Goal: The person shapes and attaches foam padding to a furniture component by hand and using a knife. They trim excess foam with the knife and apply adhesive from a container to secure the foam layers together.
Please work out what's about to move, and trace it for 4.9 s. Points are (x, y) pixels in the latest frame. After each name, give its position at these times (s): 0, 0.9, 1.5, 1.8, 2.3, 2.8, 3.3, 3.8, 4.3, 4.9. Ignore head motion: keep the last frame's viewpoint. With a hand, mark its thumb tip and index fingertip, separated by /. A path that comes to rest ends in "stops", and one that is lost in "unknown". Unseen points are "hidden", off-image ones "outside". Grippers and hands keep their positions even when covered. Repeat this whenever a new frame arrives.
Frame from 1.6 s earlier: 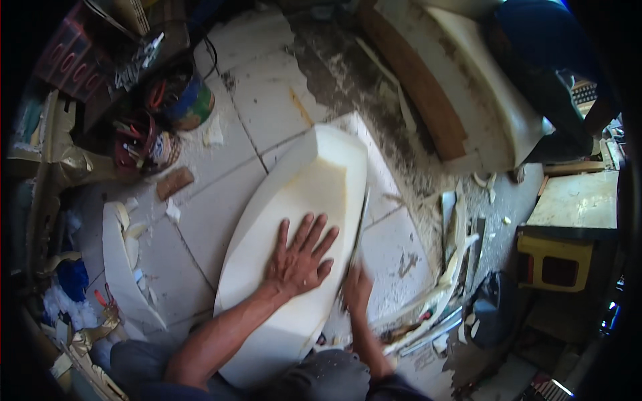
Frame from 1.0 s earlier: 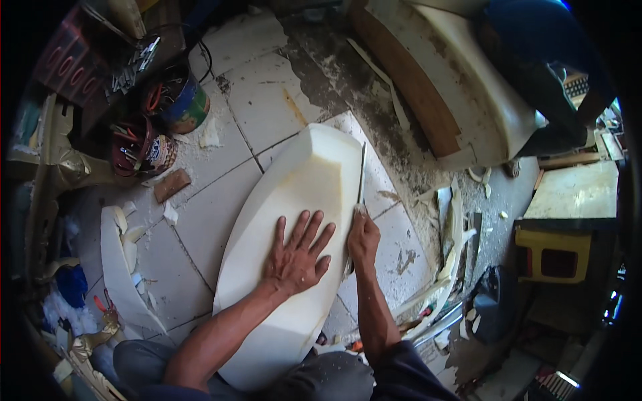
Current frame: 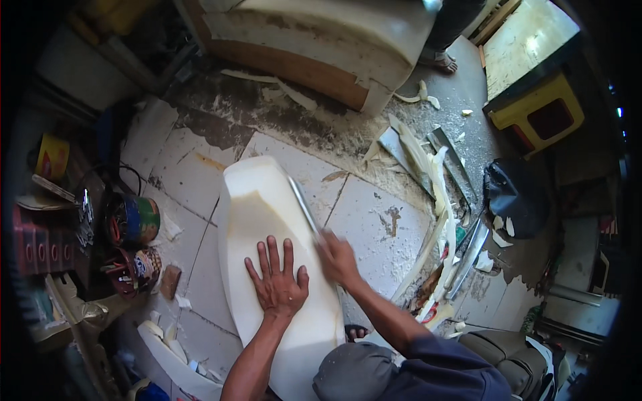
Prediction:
flat metal rasp: (306, 213) (321, 257) (283, 178) (288, 182) (285, 158) (314, 219) (333, 272) (320, 225) (346, 280) (339, 259)
right hand: (322, 252)/(321, 251) (328, 282)/(327, 271) (301, 216)/(304, 217) (305, 220)/(304, 213) (298, 194)/(301, 193) (326, 252)/(326, 244) (339, 283)/(336, 274) (333, 259)/(333, 259) (352, 289)/(349, 281) (344, 272)/(342, 270)

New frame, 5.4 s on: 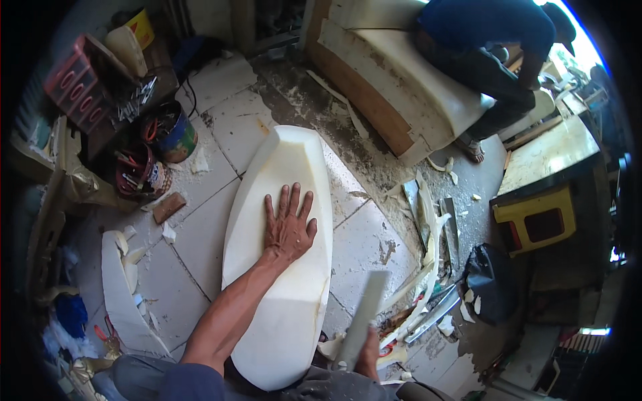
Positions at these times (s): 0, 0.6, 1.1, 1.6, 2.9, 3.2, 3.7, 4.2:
white foam motorcycle seat: (279, 256) (272, 264) (262, 285) (265, 286) (277, 264) (288, 264) (291, 266) (294, 267)
flat metal rasp: (363, 319) (403, 280) (304, 137) (323, 154) (326, 142) (365, 128) (372, 148) (358, 147)
left hand: (314, 219)/(312, 191) (252, 284)/(237, 265) (251, 324)/(219, 289) (249, 343)/(208, 307) (256, 352)/(213, 319) (262, 354)/(219, 319) (262, 356)/(219, 321) (264, 355)/(223, 323)
right hand: (364, 325)/(352, 325) (377, 317)/(383, 306) (367, 169)/(328, 155) (335, 195)/(332, 174) (359, 162)/(360, 156) (362, 169)/(368, 166) (372, 173)/(369, 167) (365, 172)/(386, 170)

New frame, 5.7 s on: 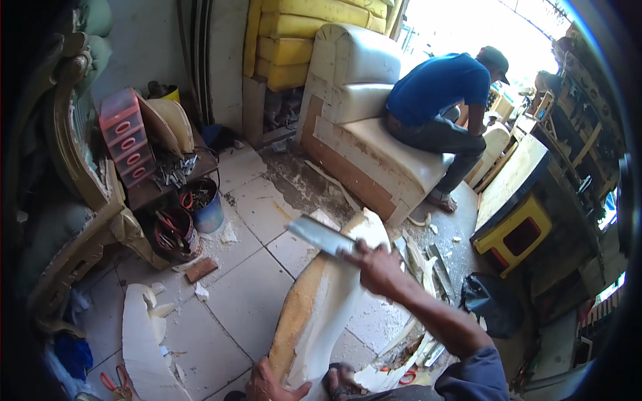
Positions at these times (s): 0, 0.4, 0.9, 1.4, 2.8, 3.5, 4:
white foam motorcycle seat: (321, 306) (325, 301) (322, 301) (329, 307) (252, 349) (261, 360) (248, 360)
flat metal rasp: (326, 239) (366, 212) (359, 217) (371, 215) (394, 322) (362, 317) (371, 344)
left hand: (309, 384)/(268, 355) (313, 386)/(271, 358) (310, 385)/(269, 357) (312, 384)/(270, 359) (180, 311)/(174, 317) (186, 323)/(178, 324) (176, 323)/(170, 326)
right hand: (373, 245)/(358, 235) (377, 238)/(381, 225) (365, 253)/(366, 243) (358, 271)/(357, 257) (426, 355)/(412, 336) (390, 355)/(378, 334) (399, 374)/(386, 351)

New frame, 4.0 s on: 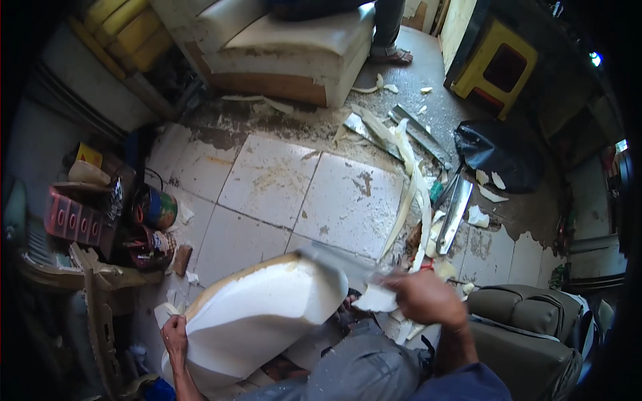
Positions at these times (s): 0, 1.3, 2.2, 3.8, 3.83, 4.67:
white foam motorcycle seat: (257, 316) (252, 306) (231, 299) (268, 266) (267, 268) (263, 275)
flat metal rasp: (343, 263) (322, 237) (396, 208) stops
small piece of sandpaper: hidden hidden (295, 219) (280, 229) (273, 242) (255, 300)
left hand: (181, 318)/(181, 322) (178, 314)/(179, 317) (222, 300)/(205, 288) (226, 362)/(232, 353) (227, 360)/(234, 352) (224, 356)/(220, 357)
right hand: (388, 292)/(364, 267) (364, 261)/(346, 241) (295, 228)/(296, 215) (281, 240)/(275, 216) (276, 253)/(268, 230) (267, 309)/(245, 296)

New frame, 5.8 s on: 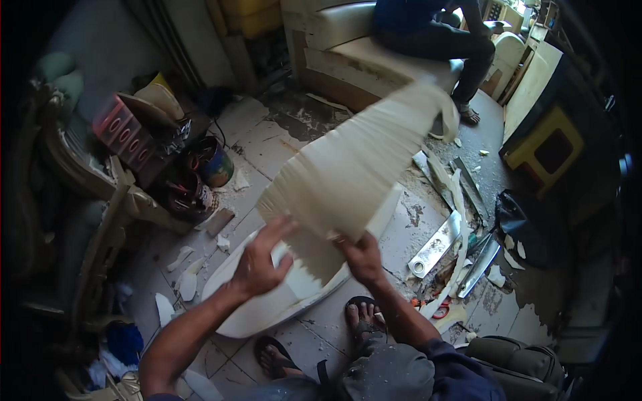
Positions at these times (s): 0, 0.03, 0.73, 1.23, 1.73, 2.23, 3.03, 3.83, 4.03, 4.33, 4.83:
tapered thin foam sheet: (351, 175) (357, 181) (386, 166) (409, 156) (383, 156) (393, 169) (386, 178) (385, 179) (389, 178) (395, 172) (385, 140)
left hand: (301, 265)/(304, 222) (296, 243)/(296, 205) (338, 197)/(325, 179) (378, 233)/(369, 191) (332, 183)/(328, 164) (346, 187)/(342, 169) (338, 194)/(338, 177) (345, 191)/(341, 172) (340, 190)/(335, 169) (363, 211)/(352, 184) (362, 211)/(352, 188)
right hand: (334, 241)/(332, 228) (349, 232)/(346, 222) (379, 213)/(383, 209) (378, 212)/(387, 195) (370, 222)/(371, 219) (372, 222)/(379, 221) (361, 234)/(367, 235) (368, 230)/(374, 229) (367, 232)/(375, 233) (367, 231)/(378, 232) (385, 206)/(389, 193)

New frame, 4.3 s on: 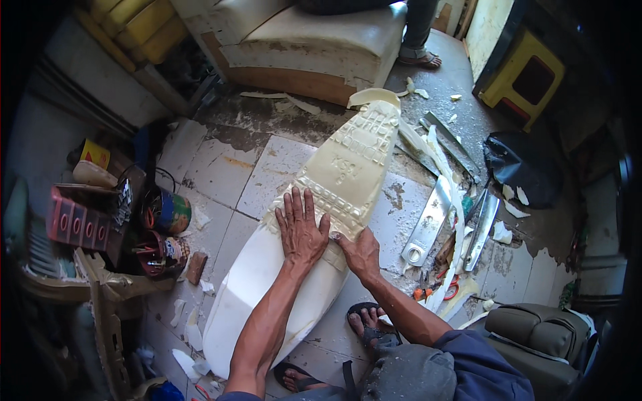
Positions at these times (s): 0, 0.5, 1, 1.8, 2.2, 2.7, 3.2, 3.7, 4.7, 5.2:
tapered thin foam sheet: (343, 175) (315, 145) (295, 224) (340, 179) (340, 177) (340, 175) (340, 172) (340, 173) (338, 180) (330, 184)
long knife with wooden handle: (447, 243) (447, 243) (447, 243) (447, 243) (469, 239) (433, 226) (421, 267) (360, 201) (373, 193) (451, 195)
long narrow foam strip: (457, 206) (457, 206) (457, 206) (457, 206) (457, 206) (452, 187) (477, 193) stops
left hand: (327, 215)/(305, 189) (327, 214)/(307, 192) (340, 217)/(333, 200) (345, 218)/(327, 188) unknown
right hand: (339, 235)/(353, 229) (349, 206)/(349, 189) (345, 216)/(345, 205) (399, 215)/(407, 205) (456, 265)/(468, 257) (427, 278)/(428, 272) (420, 285)/(428, 266) (416, 247)/(418, 226) (427, 241)/(427, 218) (444, 239)/(455, 219)

